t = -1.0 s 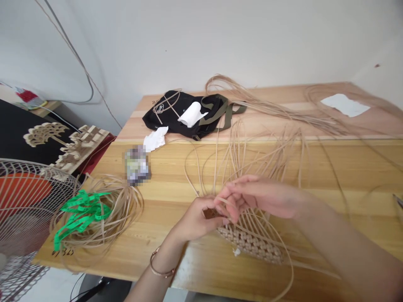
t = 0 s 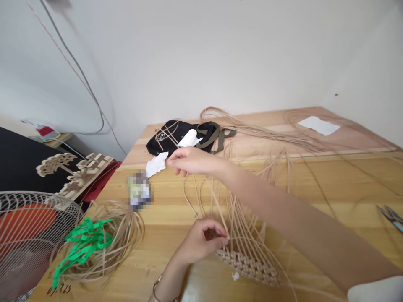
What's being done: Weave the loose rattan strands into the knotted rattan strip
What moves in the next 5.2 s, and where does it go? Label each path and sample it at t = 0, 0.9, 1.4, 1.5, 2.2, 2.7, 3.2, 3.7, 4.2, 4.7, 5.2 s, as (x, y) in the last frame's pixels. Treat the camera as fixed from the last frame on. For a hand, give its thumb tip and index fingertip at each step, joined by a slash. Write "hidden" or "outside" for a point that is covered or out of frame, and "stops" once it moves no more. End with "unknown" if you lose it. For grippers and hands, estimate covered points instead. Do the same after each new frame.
knotted rattan strip with long loose ends: (247, 264) (235, 259) (235, 259) (236, 260) (238, 264) stops
left hand: (232, 240)/(226, 240) (223, 222)/(221, 231) (216, 222)/(218, 234) (215, 222)/(217, 234) (218, 227)/(221, 235) (224, 256)/(220, 234) (225, 258)/(219, 237) (225, 258)/(219, 241) (224, 257)/(219, 240) stops
right hand: (168, 166)/(169, 169) (227, 232)/(224, 238) (227, 235)/(224, 241) (228, 235)/(222, 237) (223, 239)/(227, 247) (218, 243)/(223, 248) (216, 247)/(222, 251) (216, 244)/(223, 257) (219, 240)/(221, 252) (223, 240)/(224, 250) (215, 246)/(223, 257)

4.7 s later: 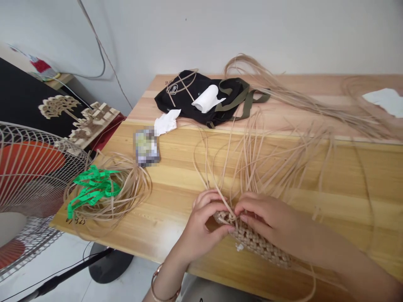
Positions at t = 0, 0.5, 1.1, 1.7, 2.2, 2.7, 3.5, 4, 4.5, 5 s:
left hand: (237, 228)/(234, 212) (236, 228)/(233, 214) (225, 208)/(229, 214) (227, 204)/(228, 211) (226, 202)/(226, 210) (224, 204)/(225, 211) (233, 209)/(230, 213) (231, 211)/(228, 215) (233, 234)/(229, 217) (234, 231)/(230, 215)
right hand: (239, 214)/(238, 223) (229, 218)/(236, 229) (233, 216)/(231, 225) (234, 213)/(237, 224) (230, 215)/(237, 226) (237, 218)/(234, 230) (229, 224)/(235, 232) (230, 226)/(233, 227) (231, 219)/(232, 223) (232, 219)/(236, 235)

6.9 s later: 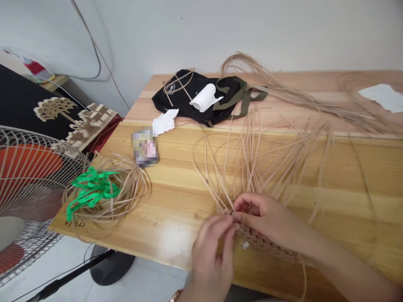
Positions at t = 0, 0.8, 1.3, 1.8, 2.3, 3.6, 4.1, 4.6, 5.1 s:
knotted rattan strip with long loose ends: (259, 240) (259, 243) (261, 243) (258, 241) (254, 238) (254, 239) (256, 240) (244, 239) (243, 239)
left hand: (228, 231)/(236, 222) (227, 197)/(229, 202) (228, 216)/(228, 201) (237, 231)/(232, 215) (236, 228)/(232, 215) (229, 207)/(231, 212) (226, 201)/(229, 210) (223, 200)/(224, 210) (225, 203)/(226, 212)
right hand: (234, 217)/(236, 219) (233, 218)/(236, 228) (233, 219)/(234, 222) (236, 219)/(238, 225) (237, 220)/(239, 234) (237, 223)/(234, 226) (237, 222)/(242, 235) (244, 232)/(243, 241) (238, 231)/(237, 241)

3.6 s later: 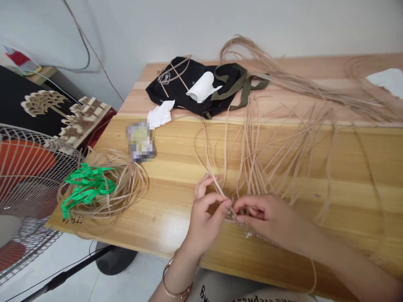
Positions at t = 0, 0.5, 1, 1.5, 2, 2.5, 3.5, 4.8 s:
knotted rattan strip with long loose ends: (254, 232) (256, 234) (244, 233) (243, 232) (259, 244) (261, 247) (247, 240) (254, 246)
left hand: (229, 200)/(231, 206) (225, 195)/(229, 204) (222, 194)/(223, 204) (224, 197)/(226, 206) (226, 198)/(230, 206) (224, 204)/(227, 213) (241, 234)/(237, 229) (232, 217)/(231, 225)
right hand: (237, 216)/(234, 219) (236, 216)/(241, 228) (244, 225)/(243, 234) (238, 225)/(237, 234) (234, 230)/(240, 237) (237, 230)/(242, 244) (245, 230)/(244, 242) (236, 228)/(237, 235)

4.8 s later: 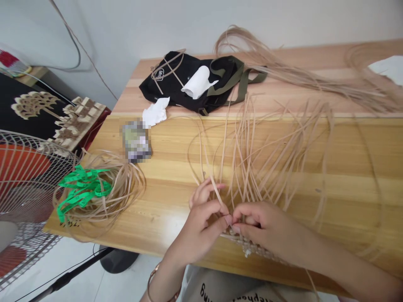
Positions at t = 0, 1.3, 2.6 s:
knotted rattan strip with long loose ends: (253, 245) (248, 234) (283, 254)
left hand: (231, 216)/(230, 224) (248, 242)/(238, 228) (257, 251)/(261, 235)
right hand: (235, 227)/(237, 234) (260, 241)/(254, 247) (328, 265)/(300, 254)

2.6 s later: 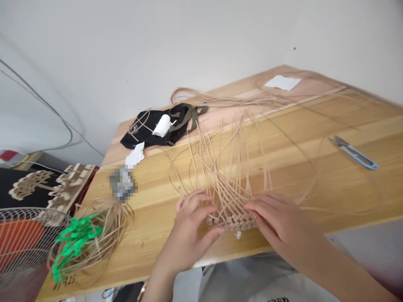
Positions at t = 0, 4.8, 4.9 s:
knotted rattan strip with long loose ends: (234, 220) (244, 217) (244, 217)
left hand: (220, 227)/(219, 213) (221, 195)/(223, 188) (216, 186)/(219, 182)
right hand: (258, 212)/(245, 214) (219, 173)/(213, 182) unknown

